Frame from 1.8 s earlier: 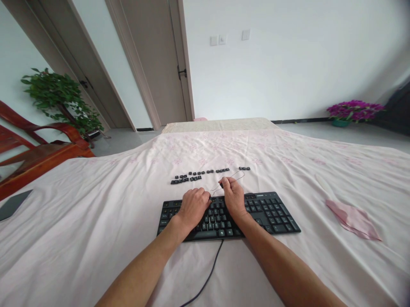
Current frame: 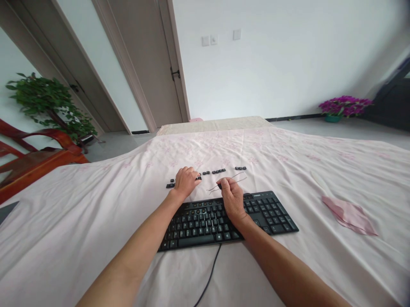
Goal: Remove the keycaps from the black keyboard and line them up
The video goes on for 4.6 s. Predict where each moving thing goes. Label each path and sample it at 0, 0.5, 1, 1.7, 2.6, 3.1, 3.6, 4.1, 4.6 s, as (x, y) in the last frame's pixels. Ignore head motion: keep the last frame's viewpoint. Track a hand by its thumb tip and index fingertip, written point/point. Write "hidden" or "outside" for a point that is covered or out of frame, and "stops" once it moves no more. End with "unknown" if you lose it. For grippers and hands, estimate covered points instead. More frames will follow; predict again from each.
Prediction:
wire keycap puller: (224, 183) (216, 195) (210, 205) (212, 208) (214, 200) (214, 201) (224, 187) stops
black keycap: hidden hidden hidden hidden (202, 208) (205, 206) (202, 202) (201, 192) (205, 175)
left hand: (201, 180)/(200, 177) (199, 203)/(202, 203) (203, 209)/(205, 208) (208, 210)/(206, 208) (205, 212)/(206, 206) (204, 210)/(206, 204) (205, 205)/(206, 201) (203, 194)/(203, 190) (206, 178)/(205, 175)
right hand: (224, 180)/(218, 184) (211, 194)/(209, 200) (201, 206)/(201, 211) (206, 206)/(206, 211) (211, 197)/(208, 203) (211, 199)/(208, 204) (225, 183)/(219, 188) stops

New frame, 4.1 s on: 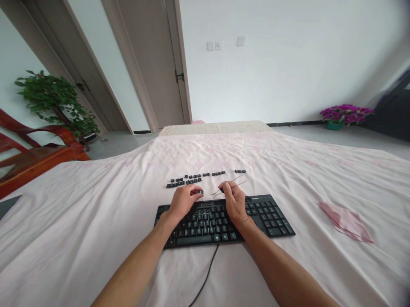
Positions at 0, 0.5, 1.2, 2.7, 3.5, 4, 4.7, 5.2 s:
wire keycap puller: (225, 188) (226, 188) (226, 187) (213, 205) (217, 204) (226, 195) (227, 191) (226, 191)
black keycap: (201, 193) (205, 177) stops
left hand: (203, 195)/(203, 191) (206, 179)/(205, 176) (205, 181)/(204, 177) (210, 209)/(209, 210) (214, 212)/(213, 209) (210, 205)/(211, 207) (207, 211)/(210, 207) (207, 206)/(209, 208)
right hand: (226, 183)/(220, 188) (226, 184)/(220, 188) (226, 183)/(220, 189) (205, 206)/(206, 209) (213, 202)/(211, 208) (227, 190)/(221, 195) stops

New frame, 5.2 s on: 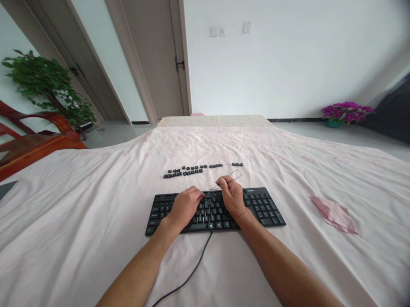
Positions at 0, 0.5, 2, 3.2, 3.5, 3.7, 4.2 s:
wire keycap puller: (222, 182) (222, 183) (226, 181) (216, 194) stops
black keycap: (203, 198) (203, 197) (205, 169) stops
left hand: (203, 196)/(205, 198) (202, 200)/(207, 197) (205, 171)/(205, 168) (205, 198)/(209, 194) (207, 198)/(210, 196) (214, 201)/(214, 197) (217, 200)/(216, 199)
right hand: (221, 179)/(217, 183) (221, 180)/(217, 184) (225, 177)/(220, 182) (210, 193)/(209, 200) (209, 194)/(209, 199) (213, 193)/(212, 199) (216, 192)/(214, 198)

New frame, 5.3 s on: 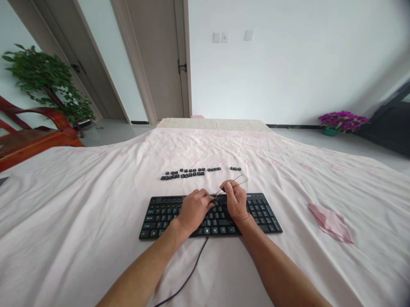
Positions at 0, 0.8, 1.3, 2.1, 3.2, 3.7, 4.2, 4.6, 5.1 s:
wire keycap puller: (226, 188) (233, 184) (232, 184) (229, 183) (222, 200) (225, 200) (225, 199) (233, 191) (247, 182)
black keycap: (213, 199) (210, 171) (210, 172) stops
black keycap: hidden hidden hidden hidden hidden hidden hidden (217, 197) (216, 178)
left hand: (213, 205)/(214, 201) (210, 173)/(210, 171) (210, 175)/(210, 174) (208, 182)/(209, 181) (218, 202)/(216, 203) (220, 206)/(218, 203) (217, 205)/(218, 201) (217, 204)/(218, 201) (218, 182)/(218, 178)
right hand: (228, 183)/(221, 189) (234, 180)/(227, 185) (234, 180)/(226, 186) (229, 177)/(223, 185) (216, 199)/(215, 203) (222, 196)/(220, 202) (222, 198)/(219, 202) (234, 187)/(228, 192) (251, 177)/(244, 182)

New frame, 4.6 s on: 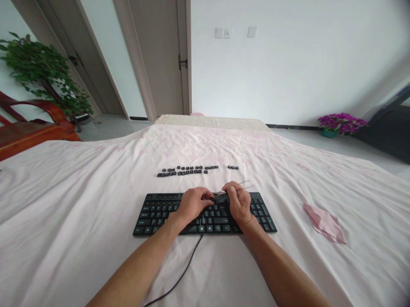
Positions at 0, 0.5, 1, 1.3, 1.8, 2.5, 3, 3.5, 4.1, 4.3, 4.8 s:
wire keycap puller: (229, 189) (244, 181) (242, 183) (242, 183) (241, 183) (237, 188) (231, 192) (228, 195) (232, 196) (230, 195) (227, 192)
black keycap: (213, 195) (212, 176) (211, 171) stops
left hand: (213, 202)/(214, 199) (214, 180)/(215, 176) (213, 174)/(212, 171) (213, 174)/(212, 170) (213, 175)/(211, 170) (218, 203)/(218, 197) (214, 206)/(215, 199) stops
right hand: (230, 185)/(224, 190) (248, 176)/(240, 181) (246, 178)/(237, 182) (245, 178)/(236, 182) (246, 178)/(236, 182) (233, 185)/(229, 187) (226, 188)/(224, 191) (223, 191)/(223, 194) (228, 189)/(228, 193) (225, 189)/(227, 193) (223, 188)/(225, 192)

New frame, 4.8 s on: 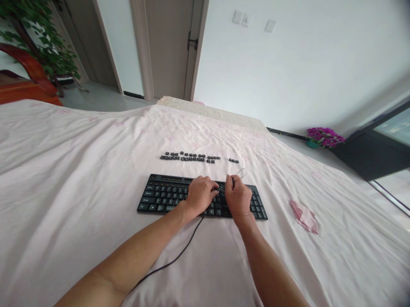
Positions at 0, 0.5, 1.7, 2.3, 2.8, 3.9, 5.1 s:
left hand: (218, 191)/(217, 188) (224, 186)/(220, 188) (219, 189)/(221, 186) (225, 187)/(222, 189) (218, 187)/(223, 188) (217, 189)/(223, 188) (223, 190)/(222, 188)

